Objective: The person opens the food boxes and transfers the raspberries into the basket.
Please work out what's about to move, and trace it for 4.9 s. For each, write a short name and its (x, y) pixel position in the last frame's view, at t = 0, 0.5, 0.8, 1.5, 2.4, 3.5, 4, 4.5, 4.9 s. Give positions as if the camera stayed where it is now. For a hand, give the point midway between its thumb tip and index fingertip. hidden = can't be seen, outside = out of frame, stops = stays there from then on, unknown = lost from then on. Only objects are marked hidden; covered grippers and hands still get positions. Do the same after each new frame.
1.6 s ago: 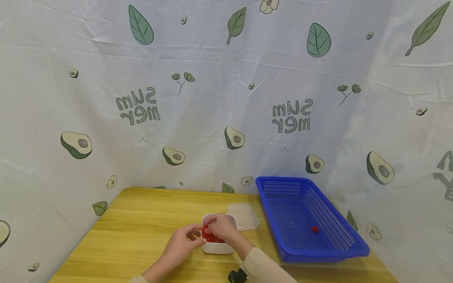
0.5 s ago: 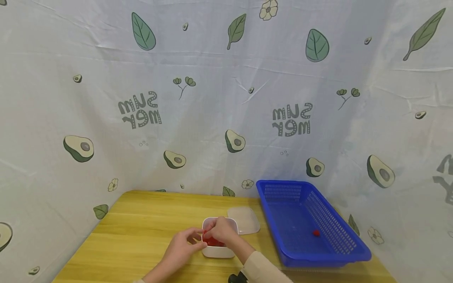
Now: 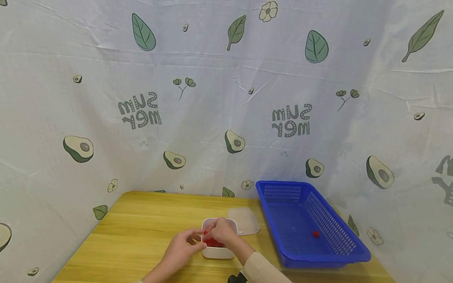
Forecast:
red raspberry: (205, 233) (206, 233) (205, 234) (206, 233) (218, 213) (253, 193) (269, 191) (281, 195) (285, 199)
right hand: (212, 239) (213, 237) (213, 238) (214, 233) (226, 214) (262, 193) (279, 191) (290, 194) (295, 200)

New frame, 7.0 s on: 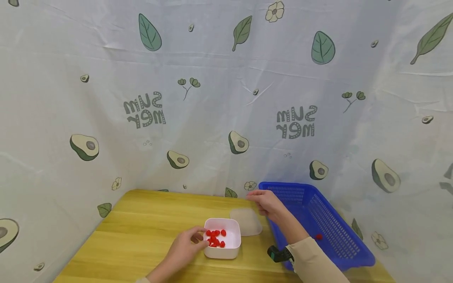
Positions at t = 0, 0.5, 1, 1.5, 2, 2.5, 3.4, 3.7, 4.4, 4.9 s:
right hand: (255, 199) (245, 207) (234, 213) (226, 217) (220, 222) (216, 229) stops

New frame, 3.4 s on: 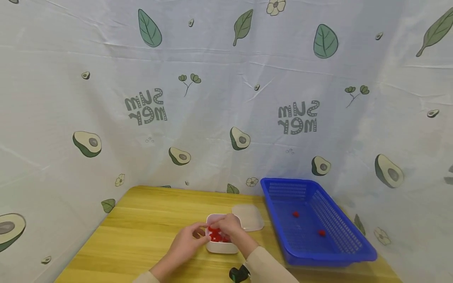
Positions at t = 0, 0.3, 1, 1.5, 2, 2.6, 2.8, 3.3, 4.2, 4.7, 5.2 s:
red raspberry: (210, 229) (210, 229) (210, 228) (210, 228) (211, 225) (215, 214) (219, 210) (236, 200) (263, 196) (276, 197) (289, 199)
right hand: (220, 228) (219, 229) (218, 228) (218, 227) (219, 226) (224, 215) (228, 212) (246, 201) (275, 197) (288, 198) (301, 201)

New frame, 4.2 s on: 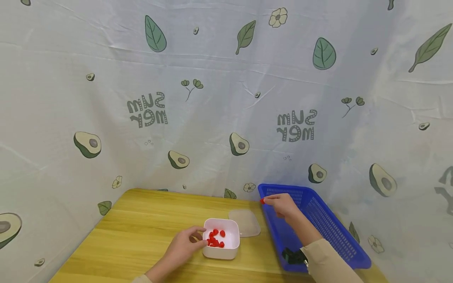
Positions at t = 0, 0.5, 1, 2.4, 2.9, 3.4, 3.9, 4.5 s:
red raspberry: (262, 201) (274, 202) (286, 205) (279, 227) stops
right hand: (273, 202) (286, 203) (298, 206) (295, 207) (274, 201) (258, 204) (243, 212) (230, 222)

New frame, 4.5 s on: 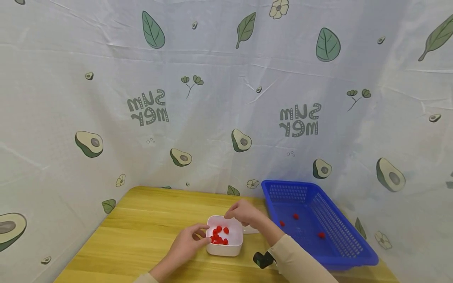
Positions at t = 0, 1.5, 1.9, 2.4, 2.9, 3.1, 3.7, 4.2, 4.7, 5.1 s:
right hand: (233, 220) (235, 243) (229, 240) (226, 236) stops

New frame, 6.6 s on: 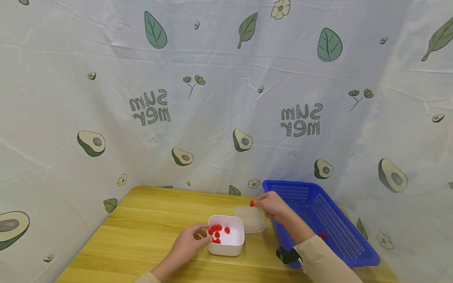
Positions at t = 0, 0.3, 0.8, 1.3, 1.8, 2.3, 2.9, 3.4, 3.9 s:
red raspberry: (252, 204) (261, 202) (279, 203) (292, 207) (299, 211) (297, 229) stops
right hand: (261, 205) (271, 204) (290, 205) (308, 210) (314, 213) (294, 209) (267, 203) (253, 210) (242, 218)

